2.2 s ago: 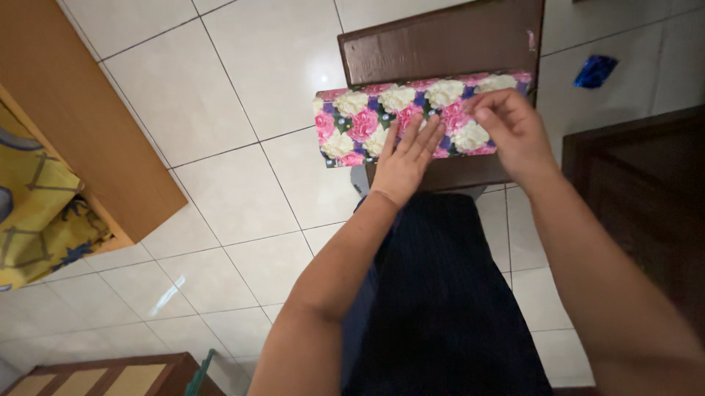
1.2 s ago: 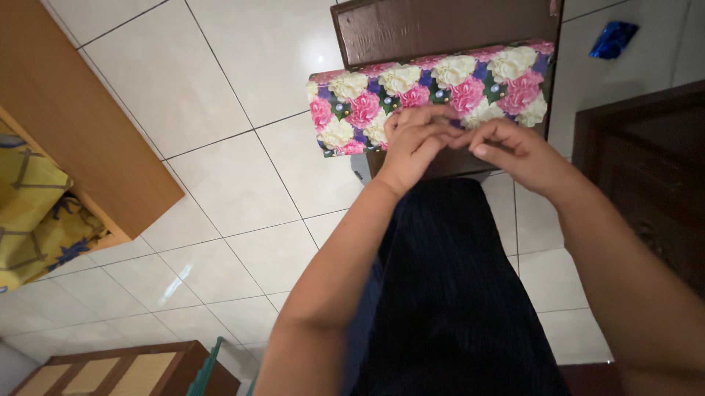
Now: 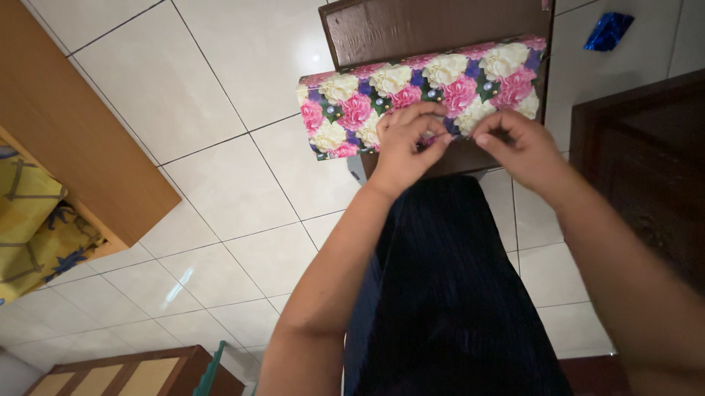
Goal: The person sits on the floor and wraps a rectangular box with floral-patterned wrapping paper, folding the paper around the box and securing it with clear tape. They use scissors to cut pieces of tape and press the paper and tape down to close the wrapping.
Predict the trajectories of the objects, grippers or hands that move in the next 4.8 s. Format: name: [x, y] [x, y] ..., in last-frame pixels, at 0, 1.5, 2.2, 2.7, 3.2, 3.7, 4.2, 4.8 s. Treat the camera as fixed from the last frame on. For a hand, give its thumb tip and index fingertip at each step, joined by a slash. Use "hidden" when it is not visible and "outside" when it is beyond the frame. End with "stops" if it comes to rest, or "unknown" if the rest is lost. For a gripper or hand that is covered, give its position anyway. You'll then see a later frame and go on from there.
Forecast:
box wrapped in floral paper: [421, 97] [418, 98] [416, 97] [408, 70] [434, 61] stops
roll of clear tape: hidden hidden hidden outside outside [537, 150] [492, 228] [491, 226]
left hand: [447, 142]/[442, 136] [443, 141]/[432, 134] [422, 142]/[427, 125] [419, 119]/[445, 91] [618, 93]/[640, 70] [498, 189]/[537, 164] [401, 251]/[458, 215] [415, 236]/[442, 223]
right hand: [478, 138]/[478, 136] [481, 133]/[510, 116] [483, 165]/[481, 133] outside outside [597, 214]/outside [517, 256]/[533, 220] [511, 262]/[549, 192]

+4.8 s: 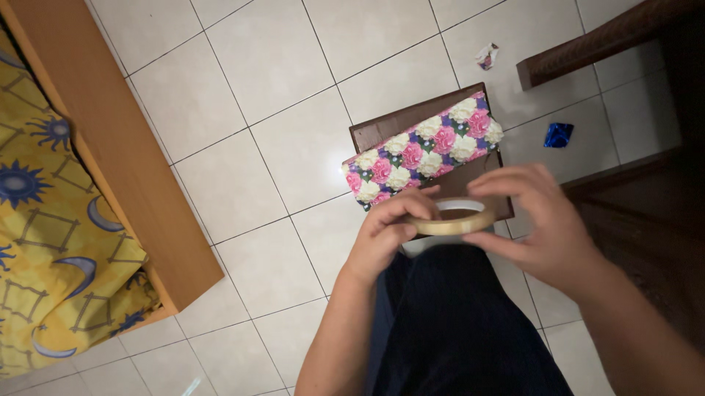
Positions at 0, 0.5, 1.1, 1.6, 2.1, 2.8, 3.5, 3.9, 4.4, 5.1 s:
roll of clear tape: [452, 219] [457, 197] [454, 216] [460, 224] [468, 200] [448, 226] [450, 224] [449, 222] [446, 224] [443, 228]
left hand: [412, 231]/[426, 223] [444, 244]/[447, 230] [412, 230]/[421, 227] [426, 236]/[436, 227] [435, 228]/[432, 184] [428, 201]/[439, 187] [426, 200]/[436, 186] stops
right hand: [468, 241]/[472, 193] [476, 231]/[500, 186] [480, 235]/[497, 182] [493, 237]/[485, 214] [489, 232]/[497, 217] [448, 226]/[470, 203] [453, 224]/[469, 205] [455, 224]/[481, 193] [452, 234]/[470, 212] [470, 234]/[474, 222]

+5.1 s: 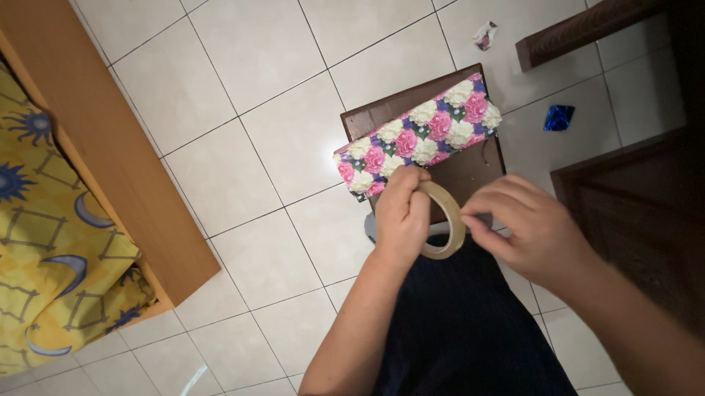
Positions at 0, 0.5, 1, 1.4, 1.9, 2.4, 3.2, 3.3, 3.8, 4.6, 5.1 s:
roll of clear tape: [437, 220] [435, 218] [433, 217] [437, 218] [438, 218] [442, 219] [454, 218] [470, 219] [623, 253] outside outside
left hand: [417, 191]/[426, 178] [413, 191]/[422, 178] [414, 190]/[423, 177] [416, 190]/[426, 177] [416, 190]/[427, 177] [423, 190]/[430, 178] [436, 192]/[442, 155] [460, 214]/[455, 156] [660, 318]/outside outside outside
right hand: [466, 225]/[470, 214] [462, 231]/[462, 211] [459, 228]/[458, 210] [466, 220]/[469, 208] [482, 214]/[479, 199] [469, 223]/[475, 214] [486, 222]/[494, 213] [499, 221]/[507, 212] outside unknown

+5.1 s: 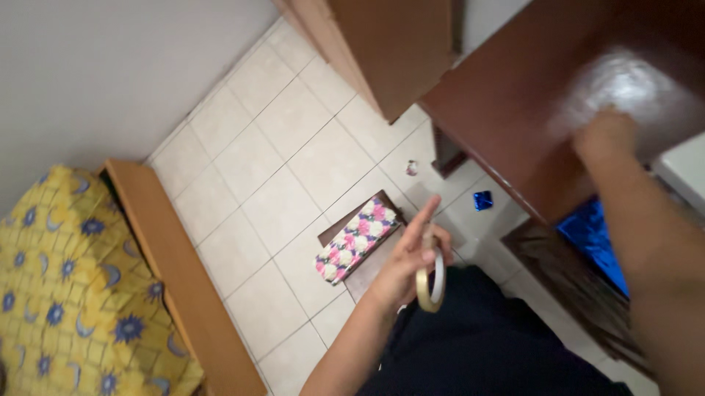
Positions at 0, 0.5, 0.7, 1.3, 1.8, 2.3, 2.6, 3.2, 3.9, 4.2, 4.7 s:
roll of clear tape: [431, 277] [413, 273] [408, 268] [425, 251] [457, 226] [515, 149] [531, 138] [505, 137] stops
red and black handled scissors: [577, 134] [573, 130] [510, 158] [471, 213] [507, 201] [584, 137] [591, 135] hidden hidden hidden hidden
piece of clear tape: hidden hidden hidden hidden [475, 145] [466, 163] [462, 171] [456, 185] [388, 273] [380, 255] [382, 255]
left hand: [432, 256]/[437, 200] [412, 265]/[411, 195] [407, 262]/[403, 185] [426, 242]/[427, 167] [467, 216]/[470, 148] [523, 168]/[552, 110] [543, 156]/[575, 106] [445, 204]/[447, 186] [379, 274]/[380, 278] [374, 260]/[370, 265] [376, 259]/[373, 264]
right hand: [570, 123]/[594, 110] [556, 141]/[562, 125] [511, 180]/[501, 157] [489, 239]/[462, 214] [514, 223]/[502, 202] [577, 151]/[606, 134] [581, 143]/[604, 130] [468, 185]/[465, 182] [393, 268]/[395, 266] [386, 254]/[387, 252] [388, 251]/[388, 249]

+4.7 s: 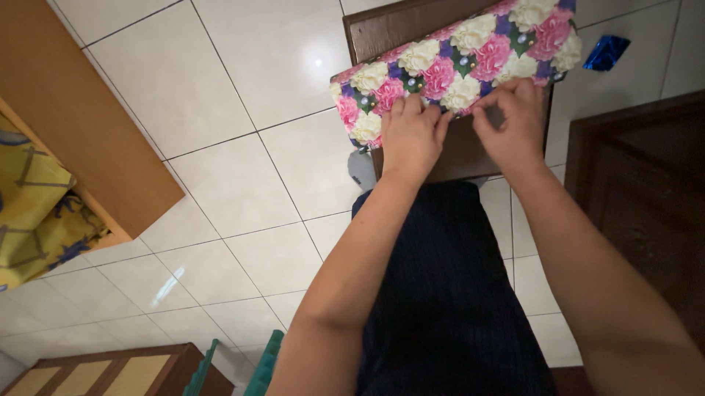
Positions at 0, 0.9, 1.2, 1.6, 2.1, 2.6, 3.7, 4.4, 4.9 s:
box wrapped in floral paper: [454, 69] [457, 71] [457, 70] [459, 69] [591, 134] stops
left hand: [449, 115]/[435, 119] [451, 117]/[436, 117] [428, 121]/[402, 119] [438, 121]/[400, 106] [412, 136]/[402, 121] [635, 108]/[633, 79] unknown
right hand: [475, 109]/[481, 108] [467, 111]/[481, 114] [474, 107]/[493, 106] [470, 103]/[490, 91] outside outside unknown

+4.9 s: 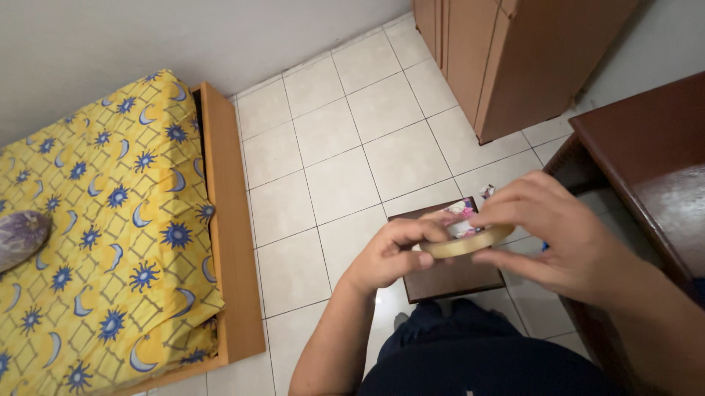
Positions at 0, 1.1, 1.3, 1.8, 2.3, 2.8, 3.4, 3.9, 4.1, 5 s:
roll of clear tape: [466, 239] [464, 247] [463, 245] [462, 241] [454, 251] [456, 244] [479, 210] [550, 258] [549, 257] [606, 245]
red and black handled scissors: outside outside outside outside outside outside outside outside outside [646, 234]
left hand: [428, 261]/[442, 255] [424, 215]/[423, 233] [426, 214]/[424, 232] [423, 211]/[426, 229] [418, 214]/[416, 231] [433, 212]/[449, 211] [504, 228]/[485, 193] [571, 256]/[588, 195] [567, 243]/[574, 199] [611, 229]/[614, 182]
right hand: [482, 265]/[472, 221] [456, 246]/[471, 218] [457, 239]/[467, 214] [451, 252]/[471, 206] [476, 246]/[466, 228] [472, 233]/[479, 223] [542, 201]/[550, 196] [598, 182]/[610, 178] [649, 168]/[679, 158] [644, 262]/[616, 235]

